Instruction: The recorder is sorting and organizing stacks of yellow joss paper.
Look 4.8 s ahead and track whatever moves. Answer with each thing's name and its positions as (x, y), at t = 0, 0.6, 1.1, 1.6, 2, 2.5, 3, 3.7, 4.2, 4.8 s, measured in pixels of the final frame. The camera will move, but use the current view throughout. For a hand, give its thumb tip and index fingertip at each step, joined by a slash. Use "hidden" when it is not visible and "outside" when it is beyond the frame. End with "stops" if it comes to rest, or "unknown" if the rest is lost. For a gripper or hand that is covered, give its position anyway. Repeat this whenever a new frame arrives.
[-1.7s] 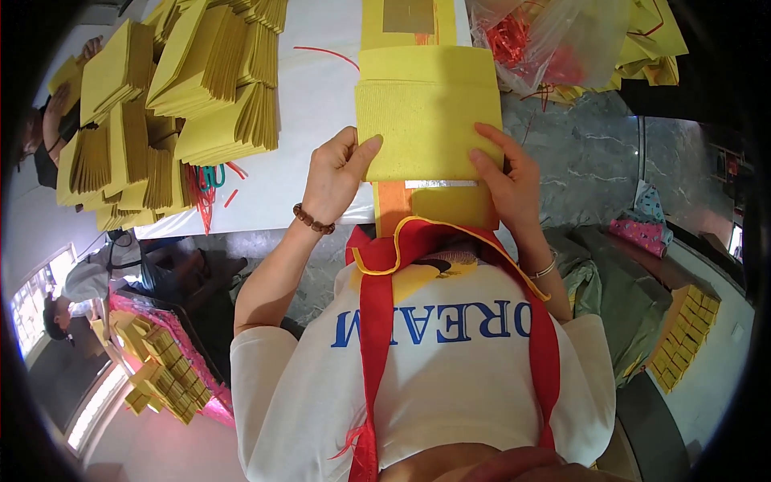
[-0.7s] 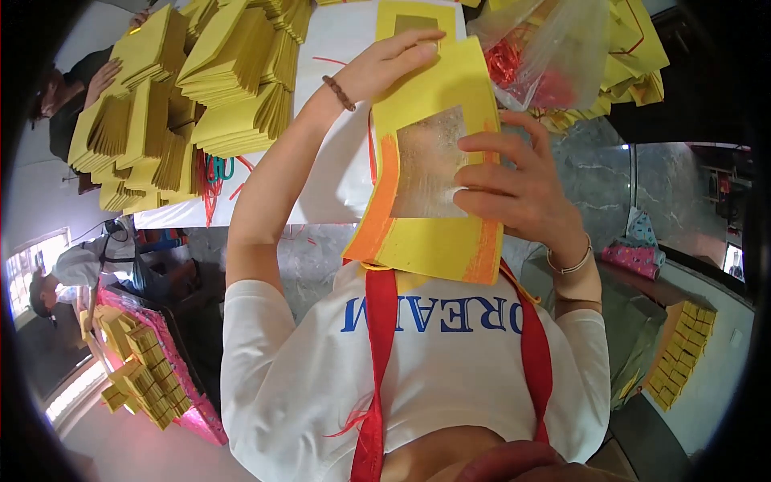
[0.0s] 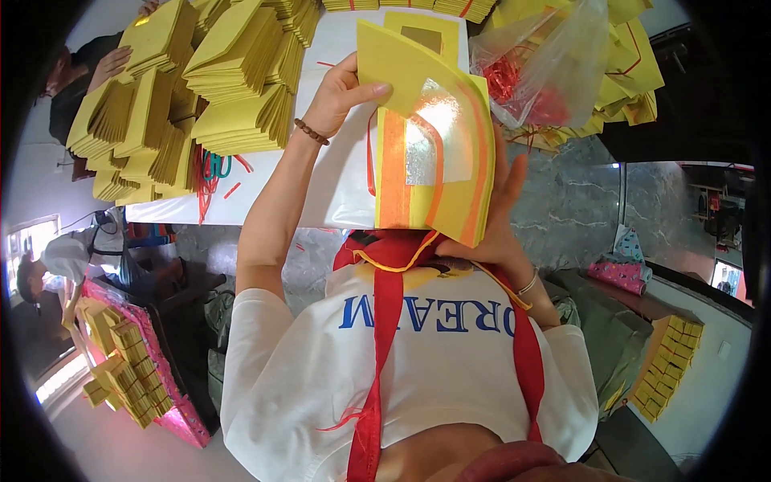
yellow joss paper bundle: (440, 120) (461, 98) (470, 106) (436, 163) (436, 159) (436, 154) (430, 136) stops
left hand: (383, 87)/(388, 59) (388, 68)/(392, 43) (425, 154)/(462, 127) (401, 194)/(419, 180) (399, 199)/(414, 179) (396, 185)/(401, 169) (396, 152)/(373, 121) (398, 144)/(367, 100) (452, 159)/(458, 112) (444, 172)/(450, 121)
right hand: (438, 265)/(519, 146) (512, 154)/(520, 123) (521, 148)/(512, 128) (474, 256)/(521, 164) (484, 224)/(474, 185) (481, 183)/(471, 172) (474, 165)/(474, 150) (471, 156)/(474, 142) (472, 155)/(474, 140) (444, 210)/(452, 165)

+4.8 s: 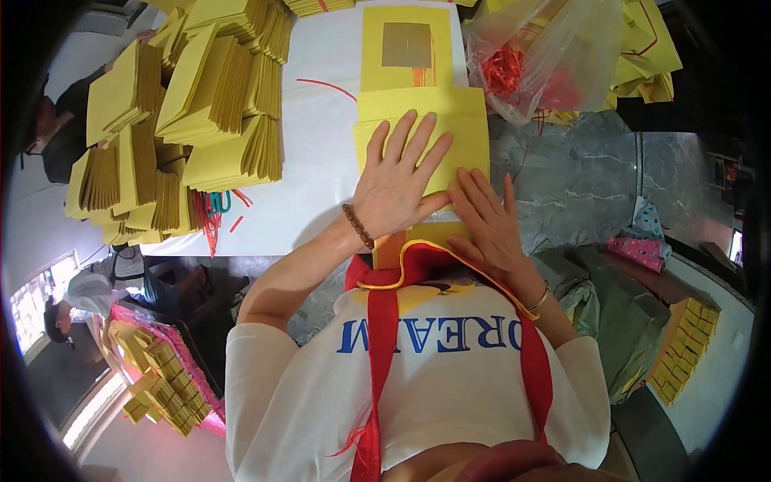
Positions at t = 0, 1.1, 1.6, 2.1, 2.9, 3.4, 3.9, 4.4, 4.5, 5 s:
yellow joss paper bundle: (424, 159) (420, 160) (313, 202) (319, 197) (307, 217) stops
stack of silver-foil joss paper: (428, 223) (428, 223) (428, 223) (428, 223) (432, 160) (433, 168) (438, 243) stops
left hand: (444, 197)/(447, 141) (426, 188)/(444, 158) (316, 216)/(317, 192) (336, 224)/(327, 198) (348, 188)/(375, 161) (355, 195)/(363, 166) (403, 256)/(407, 243) (399, 237)/(399, 228) (398, 234)/(398, 225) (393, 218)/(395, 212)
right hand: (446, 238)/(453, 187) (529, 301)/(537, 223) outside/(650, 465) outside/(653, 471) (516, 169)/(491, 141) (516, 172)/(493, 143) (516, 200)/(481, 191) (516, 197)/(481, 192) (515, 196)/(481, 191) (490, 203)/(480, 180)

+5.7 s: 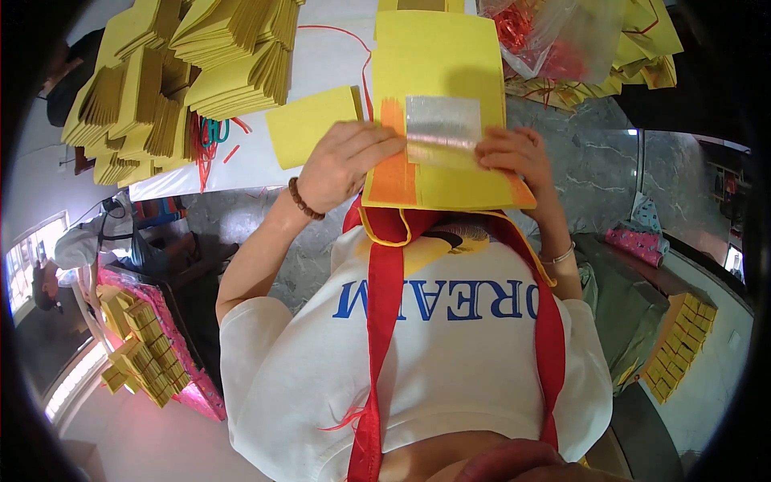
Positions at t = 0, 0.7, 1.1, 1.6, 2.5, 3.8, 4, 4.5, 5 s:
yellow joss paper bundle: (441, 120) (434, 95) (435, 93) (438, 93) (430, 91) (316, 130) (316, 129) (309, 126) (309, 126)
left hand: (373, 158)/(400, 139) (386, 113)/(371, 79) (388, 108)/(364, 65) (462, 128)/(464, 77) (448, 124)/(455, 92) (339, 159)/(330, 130) (340, 153)/(330, 131) (417, 171)/(430, 150) (409, 144)/(407, 145)
right hand: (490, 169)/(486, 156) (484, 119)/(485, 99) (483, 109)/(485, 95) (485, 106)/(486, 94) (509, 148)/(500, 120) (507, 140)/(498, 128) (506, 138)/(501, 124) (495, 129)/(486, 125) (510, 123)/(485, 125)

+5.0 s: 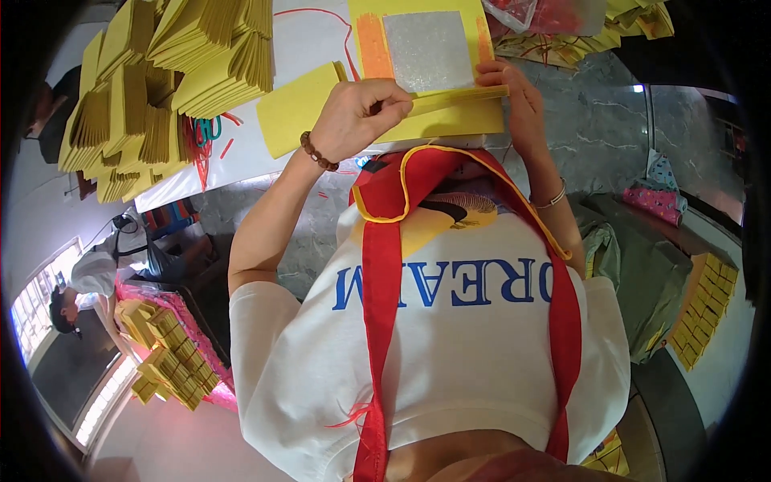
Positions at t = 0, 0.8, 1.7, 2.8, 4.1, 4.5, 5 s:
yellow joss paper bundle: (428, 58) (430, 56) (423, 61) (421, 59) (410, 41) (297, 107) (306, 110)
left hand: (399, 107)/(398, 109) (394, 113)/(407, 77) (375, 81)/(377, 73) (421, 99)/(429, 54) (380, 80)/(398, 38) (300, 132)/(301, 101) (327, 140)/(317, 109)
right hand: (505, 73)/(479, 80) (483, 87)/(482, 70) (477, 81)/(483, 47) (458, 87)/(461, 63) (541, 83)/(516, 61) (538, 77)/(513, 62) (528, 74)/(509, 63)

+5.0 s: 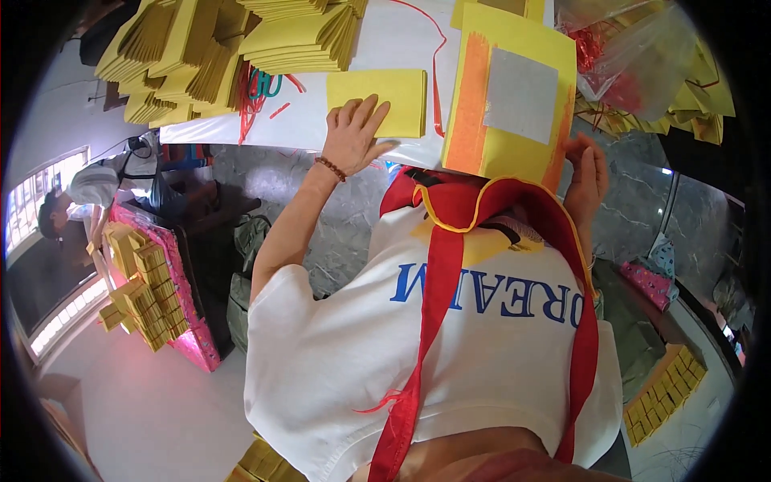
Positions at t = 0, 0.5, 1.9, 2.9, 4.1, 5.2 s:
yellow joss paper bundle: hidden hidden (521, 101) (523, 105) (514, 132) (511, 94)
left hand: (383, 137)/(386, 105) (404, 138)/(399, 99) (468, 130)/(466, 132) (472, 171)/(501, 150) (453, 157)/(471, 144) (461, 78)/(449, 57)
right hand: (590, 151)/(577, 134) (548, 149)/(548, 138) (577, 143)/(555, 127) (554, 145)/(551, 130) (539, 187)/(540, 168) (546, 120)/(552, 103)

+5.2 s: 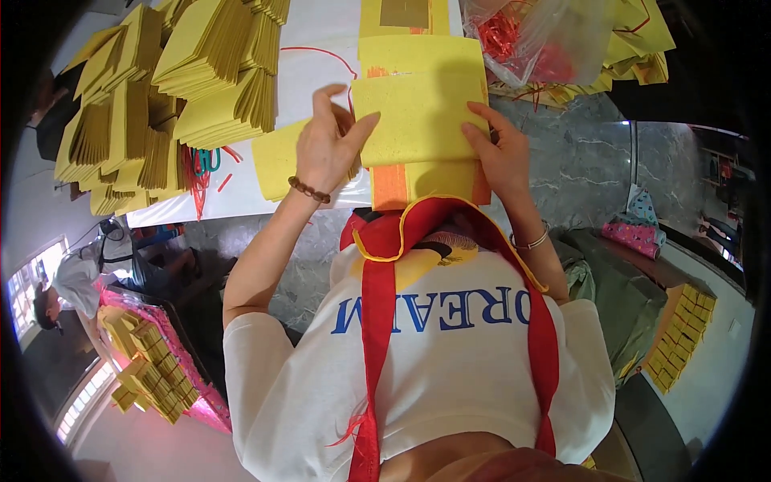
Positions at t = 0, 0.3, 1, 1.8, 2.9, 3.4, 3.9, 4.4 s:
yellow joss paper bundle: (419, 118) (421, 122) (418, 121) (298, 159) (300, 156) (302, 162) stops
left hand: (370, 116)/(355, 98) (444, 143)/(433, 91) (437, 163)/(442, 119) (298, 177)/(306, 150) (334, 181)/(318, 142) (399, 190)/(410, 174) (391, 163)/(389, 160) (393, 165)/(393, 158)
right hand: (466, 129)/(470, 109) (465, 129)/(468, 109) (468, 182)/(460, 156) (485, 170)/(478, 144) (494, 155)/(492, 136) (485, 148)/(482, 133) (493, 155)/(481, 142) (482, 150)/(478, 138)

